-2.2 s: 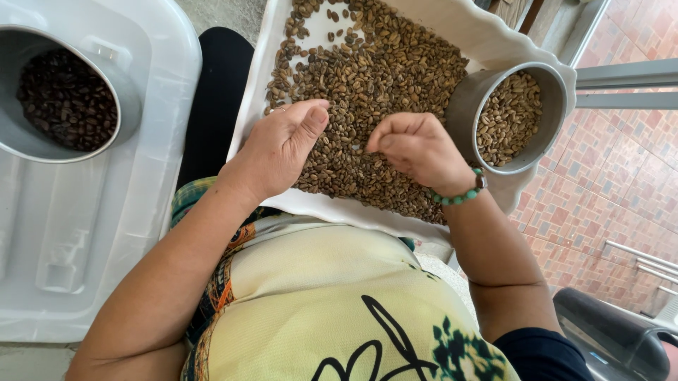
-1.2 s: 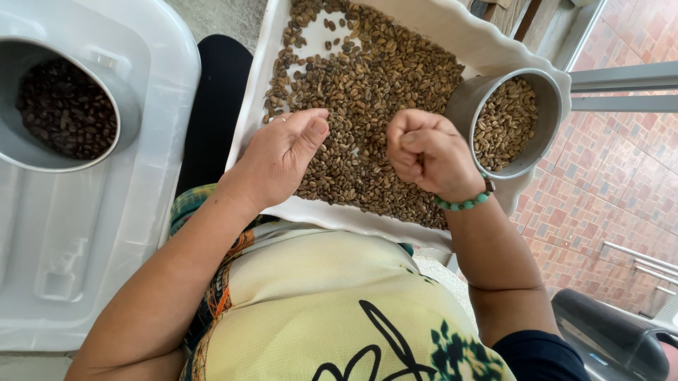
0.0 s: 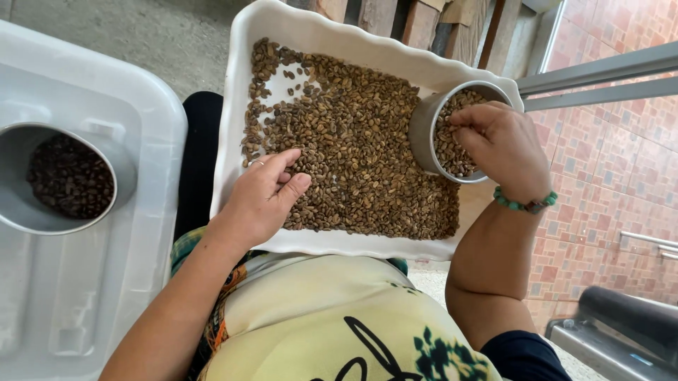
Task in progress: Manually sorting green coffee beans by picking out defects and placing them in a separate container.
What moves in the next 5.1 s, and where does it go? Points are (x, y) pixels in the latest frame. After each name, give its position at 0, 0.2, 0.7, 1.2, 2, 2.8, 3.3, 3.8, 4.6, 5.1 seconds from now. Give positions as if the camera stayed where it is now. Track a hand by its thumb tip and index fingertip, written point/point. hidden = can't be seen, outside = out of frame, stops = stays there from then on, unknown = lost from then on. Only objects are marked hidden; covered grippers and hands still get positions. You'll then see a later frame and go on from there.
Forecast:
left hand: (304, 176)/(297, 155) (307, 177)/(299, 154) (309, 176)/(299, 150) (304, 179)/(302, 147) (310, 198)/(302, 145) (309, 194)/(303, 146) stops
right hand: (461, 132)/(451, 120) (467, 127)/(462, 109) (355, 172)/(344, 138) (333, 172)/(315, 148) (349, 161)/(339, 152) (323, 176)/(317, 166) (322, 175)/(322, 171) (339, 170)/(338, 176) (346, 132)/(341, 122) (340, 138)/(337, 129)

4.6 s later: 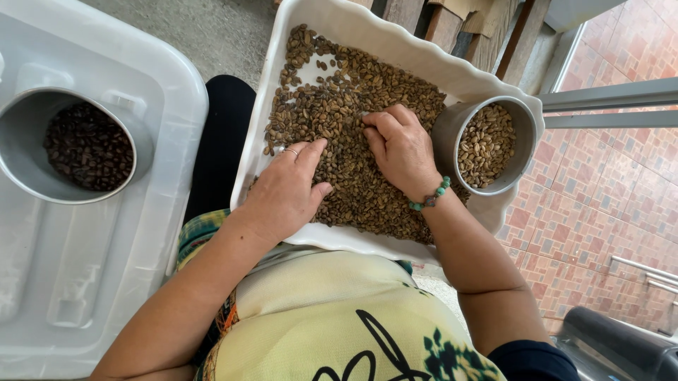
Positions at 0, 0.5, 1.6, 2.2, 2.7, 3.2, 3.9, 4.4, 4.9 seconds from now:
white scalloped tray of coffee beans: (374, 138) (374, 138) (374, 138) (374, 138) (378, 143) (381, 152) (381, 148) stops
left hand: (327, 183)/(323, 139) (327, 183)/(323, 138) (327, 183)/(322, 138) (316, 152)/(322, 130) (267, 134)/(252, 80) (263, 165)/(262, 112) (266, 160)/(263, 106) (265, 156)/(265, 101) (264, 154)/(266, 101)
right hand: (370, 129)/(366, 118) (363, 134)/(361, 125) (360, 137)/(361, 138) (332, 164)/(332, 120) (343, 155)/(345, 112) (354, 73)/(344, 66) (340, 83)/(338, 76) (345, 85)/(340, 80) (339, 83)/(340, 82)

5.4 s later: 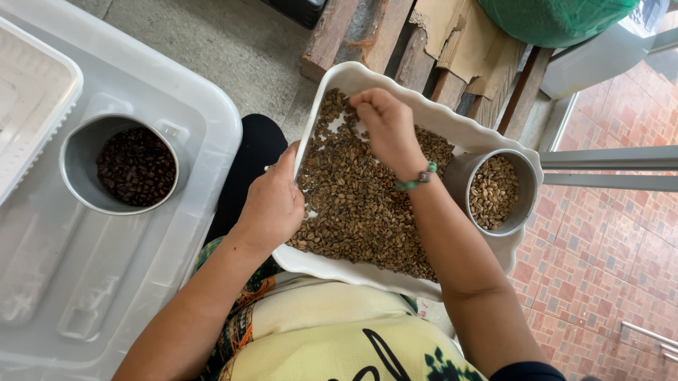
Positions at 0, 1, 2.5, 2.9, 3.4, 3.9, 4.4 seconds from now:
left hand: (295, 185)/(301, 140) (295, 183)/(302, 140) (297, 181)/(304, 138) (297, 179)/(304, 135) (297, 179)/(305, 136) (294, 177)/(296, 140) (326, 174)/(349, 150)
right hand: (365, 105)/(352, 104) (331, 135)/(327, 131) (372, 169)/(365, 164) (364, 162)/(362, 156) (376, 169)/(369, 158) (380, 168)/(382, 161) (373, 167)/(372, 153)

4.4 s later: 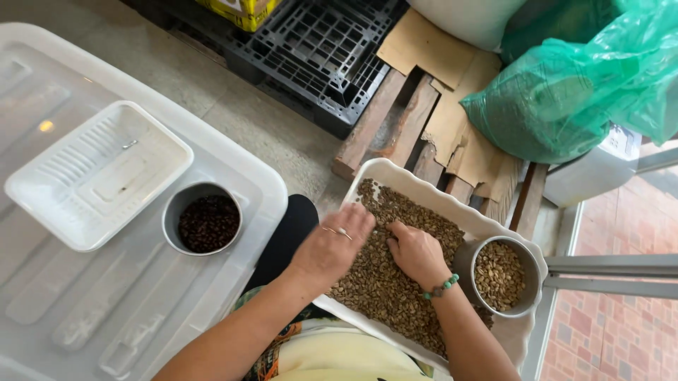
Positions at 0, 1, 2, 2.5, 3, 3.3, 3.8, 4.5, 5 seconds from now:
left hand: (354, 237)/(373, 218) (377, 264)/(368, 237) (364, 246)/(363, 222) (363, 249)/(363, 223) (362, 251)/(364, 224) (362, 252)/(366, 225) (360, 250)/(365, 224) (359, 250)/(364, 223) (363, 251)/(374, 222)
right hand: (391, 240)/(391, 229) (389, 265)/(397, 259) (405, 236)/(404, 219) (398, 234)/(396, 231) (391, 239)/(394, 236) (399, 237)/(398, 236) (375, 266)/(375, 263) (410, 234)/(409, 252) (414, 227)/(412, 218)

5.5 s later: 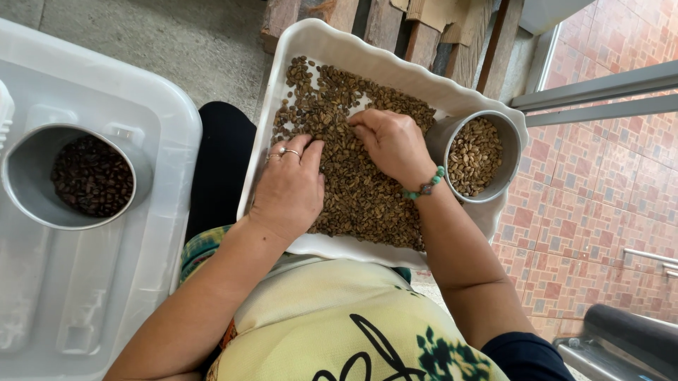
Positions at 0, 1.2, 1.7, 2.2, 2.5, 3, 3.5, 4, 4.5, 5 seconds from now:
right hand: (357, 125)/(349, 122) (366, 123)/(361, 139) (368, 127)/(356, 133) (353, 139)/(351, 135) (354, 137)/(350, 137) (369, 133)/(368, 136) (337, 146)/(333, 140) (395, 122)/(387, 123) (369, 153)/(364, 147) (354, 153)/(346, 153)

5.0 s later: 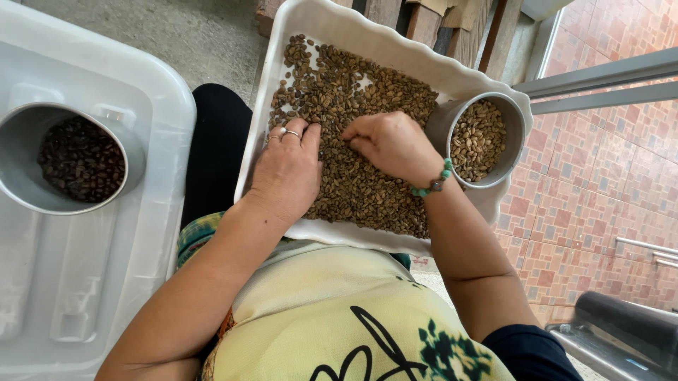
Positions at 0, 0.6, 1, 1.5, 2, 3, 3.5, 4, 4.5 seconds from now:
small handful of coffee beans: hidden hidden hidden hidden hidden (436, 136) (460, 138) hidden hidden
left hand: (315, 163)/(315, 125) (322, 170)/(327, 131) (323, 162)/(333, 121) (319, 148)/(324, 117) (311, 135)/(321, 103) (323, 150)/(342, 115) (324, 148)/(343, 116) (325, 145)/(342, 118) (325, 137)/(330, 108)
right hand: (354, 137)/(346, 137) (355, 145)/(354, 155) (368, 146)/(367, 151) (411, 154)/(406, 161) (431, 131)/(428, 155) (473, 111)/(432, 113) (502, 113)/(458, 113) (493, 118)/(492, 118) (372, 155)/(388, 116)

